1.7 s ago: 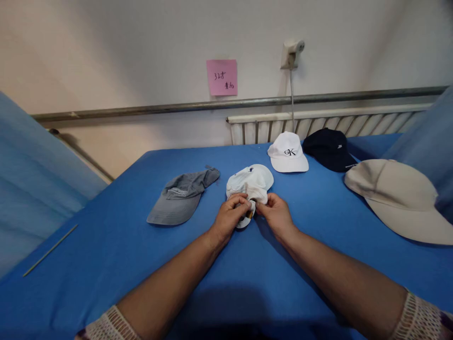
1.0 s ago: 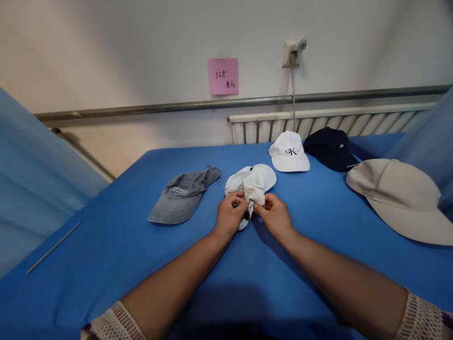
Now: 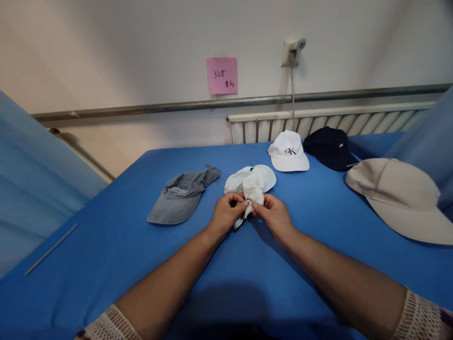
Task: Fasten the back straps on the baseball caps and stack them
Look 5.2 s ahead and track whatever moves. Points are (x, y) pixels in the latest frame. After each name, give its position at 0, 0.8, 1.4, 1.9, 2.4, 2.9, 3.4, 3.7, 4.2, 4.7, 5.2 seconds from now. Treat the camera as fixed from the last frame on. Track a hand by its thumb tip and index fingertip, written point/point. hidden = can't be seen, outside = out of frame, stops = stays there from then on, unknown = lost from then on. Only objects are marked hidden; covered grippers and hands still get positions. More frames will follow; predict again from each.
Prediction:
pale blue Polo baseball cap: (251, 186) (250, 184) (254, 183) (256, 190) (249, 191) (255, 193) (257, 201) (259, 202) (265, 202) (263, 203) (250, 208)
left hand: (250, 202)/(244, 206) (247, 205)/(248, 204) (249, 210)/(253, 204) (240, 197)/(235, 188) (225, 187)/(224, 186) (227, 188)/(226, 188) (238, 197)/(237, 194) (244, 201)/(246, 192) (258, 221)/(256, 213) (249, 212)/(248, 213) (229, 203)/(231, 198)
right hand: (251, 203)/(253, 202) (259, 193)/(260, 207) (264, 191)/(262, 190) (265, 197)/(263, 190) (272, 191)/(276, 194) (276, 184)/(277, 179) (267, 191)/(275, 174) (264, 194)/(263, 193) (269, 191)/(267, 191) (269, 191)/(270, 190) (264, 199)/(262, 198)

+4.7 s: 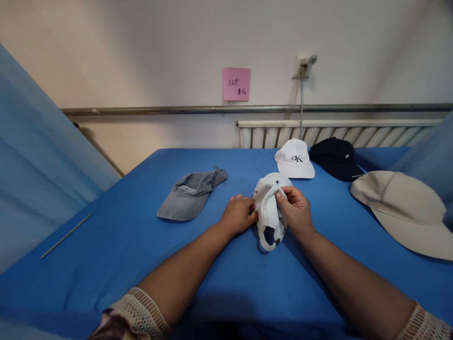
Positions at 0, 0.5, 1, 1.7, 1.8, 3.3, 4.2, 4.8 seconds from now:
pale blue Polo baseball cap: (270, 205) (258, 208) (254, 207) (258, 212) (257, 212) (247, 228) (248, 231) (251, 233)
left hand: (256, 213)/(254, 214) (238, 202)/(239, 198) (236, 191)/(233, 191) (249, 203)/(250, 200) (244, 200)/(248, 198) (235, 192)/(239, 191) (239, 194)/(240, 194) (241, 195)/(242, 196)
right hand: (277, 193)/(277, 192) (272, 201)/(270, 199) (273, 201)/(270, 200) (267, 205)/(268, 205) (273, 205)/(271, 204) (260, 216)/(262, 207) (260, 215)/(258, 208) (266, 203)/(264, 202)

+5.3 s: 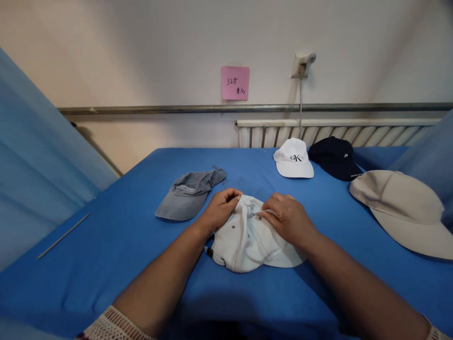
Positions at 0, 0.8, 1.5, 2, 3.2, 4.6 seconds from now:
pale blue Polo baseball cap: (251, 236) (251, 233) (260, 228) (264, 225) (259, 246) (293, 213)
left hand: (243, 198)/(243, 199) (238, 193)/(240, 192) (240, 201)/(243, 197) (250, 209)/(245, 203) (240, 195)/(240, 193) (272, 173)/(273, 173)
right hand: (260, 212)/(263, 214) (266, 206)/(266, 207) (268, 204)/(268, 205) (269, 202)/(270, 204) (267, 206)/(269, 210) (324, 238)/(327, 239)

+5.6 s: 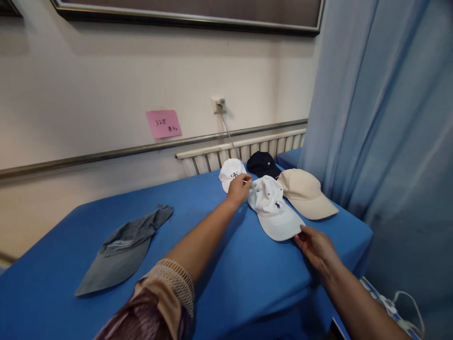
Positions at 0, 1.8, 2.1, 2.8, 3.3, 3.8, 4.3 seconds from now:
gray baseball cap: (125, 248) (110, 261) (116, 258) (172, 227) (177, 226) (178, 226) (181, 222)
left hand: (249, 182)/(252, 179) (153, 231)/(142, 225) (158, 234)/(159, 230) (170, 239)/(175, 230) (171, 226)/(177, 227) (173, 226)/(178, 231) (186, 239)/(190, 232)
right hand: (298, 227)/(299, 224) (207, 232)/(206, 228) (207, 233)/(206, 232) (216, 224)/(214, 221) (205, 236)/(205, 224) (207, 228)/(202, 225) (206, 225)/(207, 227)

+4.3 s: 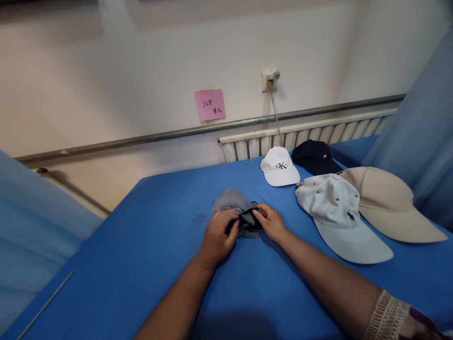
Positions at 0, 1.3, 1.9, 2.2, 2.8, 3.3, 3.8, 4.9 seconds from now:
left hand: (238, 225)/(241, 218) (245, 231)/(240, 232) (242, 220)/(241, 224) (243, 223)/(242, 229) stops
right hand: (253, 212)/(253, 214) (255, 219)/(250, 207) (250, 220)/(245, 221) (248, 222)/(241, 221) (246, 231)/(243, 223) (244, 234)/(241, 224) (244, 232)/(243, 223) (243, 233)/(249, 224)

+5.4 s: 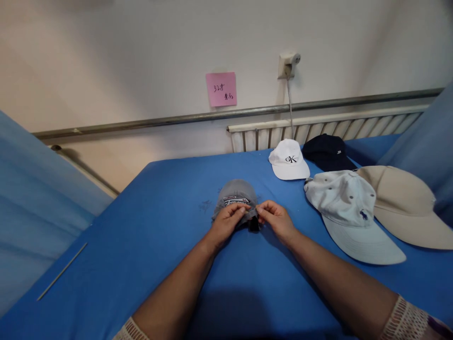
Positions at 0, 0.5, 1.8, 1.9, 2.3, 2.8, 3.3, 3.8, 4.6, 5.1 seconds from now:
left hand: (248, 210)/(251, 212) (247, 220)/(249, 206) (250, 218)/(248, 211) (249, 216)/(247, 210) (250, 215)/(247, 216) (252, 218)/(252, 216) (249, 214)/(247, 216) (250, 215)/(247, 222) (251, 217)/(245, 223) (252, 220)/(246, 225)
right hand: (257, 208)/(259, 213) (260, 206)/(262, 210) (264, 206)/(262, 211) (263, 207)/(259, 207) (252, 222)/(247, 210) (254, 218)/(251, 210) (253, 219)/(253, 214) (253, 221)/(251, 214) (253, 222)/(251, 213) (252, 225)/(250, 217)

